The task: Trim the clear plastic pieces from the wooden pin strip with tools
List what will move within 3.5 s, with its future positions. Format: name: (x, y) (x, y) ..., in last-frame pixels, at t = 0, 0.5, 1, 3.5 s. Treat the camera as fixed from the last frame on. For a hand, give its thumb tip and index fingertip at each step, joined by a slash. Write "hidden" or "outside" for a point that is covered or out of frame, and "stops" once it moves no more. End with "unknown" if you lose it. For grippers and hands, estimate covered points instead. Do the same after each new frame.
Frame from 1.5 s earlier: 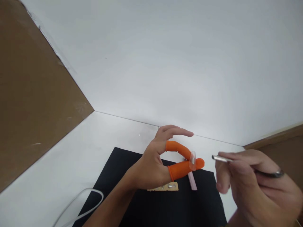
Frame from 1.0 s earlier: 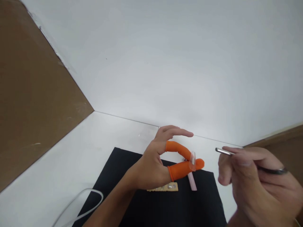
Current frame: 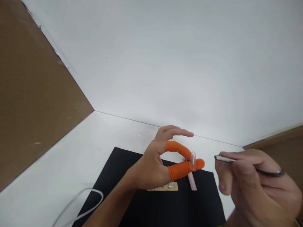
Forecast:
thin metal tool with black handle: (249, 166) (246, 166) (240, 166) (243, 165)
right hand: (232, 158)/(222, 157) (231, 159)/(220, 160) (223, 160)/(216, 160) (226, 158)/(217, 159)

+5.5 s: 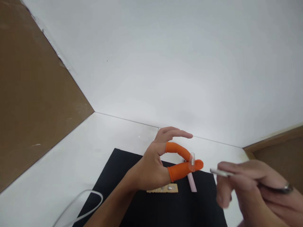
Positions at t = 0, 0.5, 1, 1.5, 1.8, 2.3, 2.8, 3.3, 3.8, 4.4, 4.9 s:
thin metal tool with black handle: (250, 181) (240, 183) (248, 189) (245, 185) (255, 169) (247, 172) (236, 176) (241, 174) (244, 180) (246, 180) (239, 179)
right hand: (229, 170)/(220, 168) (218, 173)/(209, 171) (229, 177)/(220, 172) (221, 179)/(214, 174) (238, 159)/(229, 161) (231, 162)/(222, 162) (217, 169)/(207, 167) (224, 165)/(215, 165) (226, 170)/(218, 168) (224, 171)/(216, 169) (218, 172)/(208, 171)

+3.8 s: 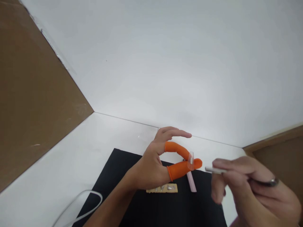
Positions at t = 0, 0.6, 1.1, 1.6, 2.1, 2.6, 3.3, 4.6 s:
thin metal tool with black handle: (241, 177) (243, 177) (236, 176) (226, 163) (223, 158) (229, 190) (226, 189) (225, 188)
clear plastic nail tip on peg: (191, 160) (191, 160) (191, 160) (191, 157) (190, 182) (186, 191) (183, 190) (177, 186)
left hand: (195, 167)/(189, 167) (194, 166)/(189, 166) (195, 166)/(191, 166) (195, 164)/(191, 164) (195, 193)/(194, 192) (189, 197)/(191, 199) (187, 193)/(187, 195) (187, 200)/(185, 189)
right hand: (224, 167)/(216, 165) (222, 168)/(214, 167) (216, 170)/(206, 169) unknown

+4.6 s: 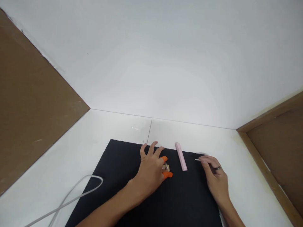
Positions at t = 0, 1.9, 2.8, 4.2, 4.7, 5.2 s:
thin metal tool with black handle: (206, 163) hidden (188, 179) stops
pink hexagonal pen tool: (181, 156) (181, 156) (181, 159) (188, 150) (204, 135) (207, 139)
clear plastic nail tip on peg: hidden hidden (142, 171) (133, 146) (153, 122) (153, 129)
left hand: (171, 174)/(168, 165) outside/(151, 217) (138, 172)/(141, 172) (139, 148)/(138, 147) (156, 125)/(154, 124) (155, 131)/(154, 128)

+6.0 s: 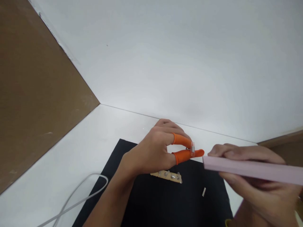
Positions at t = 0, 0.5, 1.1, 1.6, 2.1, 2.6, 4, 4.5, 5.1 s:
pink hexagonal pen tool: (253, 169) (255, 166) (251, 177) (251, 178) (254, 177) (255, 173) (255, 171) (259, 165) (254, 175)
left hand: (195, 154)/(194, 153) (197, 157)/(194, 155) (198, 154)/(197, 153) (196, 155)/(195, 155) (198, 155)/(196, 155) (197, 156)/(195, 157) (197, 158)/(194, 156) (198, 161)/(194, 158) (194, 159)/(191, 157)
right hand: (213, 168)/(228, 159) (219, 165)/(241, 157) (214, 174)/(227, 169) (220, 173)/(235, 166) (217, 168)/(233, 161) (214, 163)/(230, 157) (217, 166)/(231, 162) (222, 159)/(235, 156) (215, 168)/(227, 164)

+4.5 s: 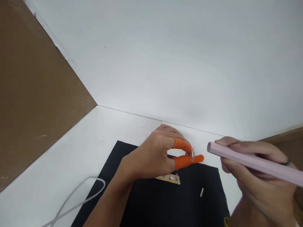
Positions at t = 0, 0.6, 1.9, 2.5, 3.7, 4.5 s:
pink hexagonal pen tool: (256, 163) (252, 174) (257, 176) (257, 167) (257, 163) (256, 175)
right hand: (220, 158)/(233, 155) (214, 167)/(225, 164) (215, 171)/(225, 166) (224, 164)/(237, 158) (221, 160)/(239, 156) (215, 169)/(230, 164)

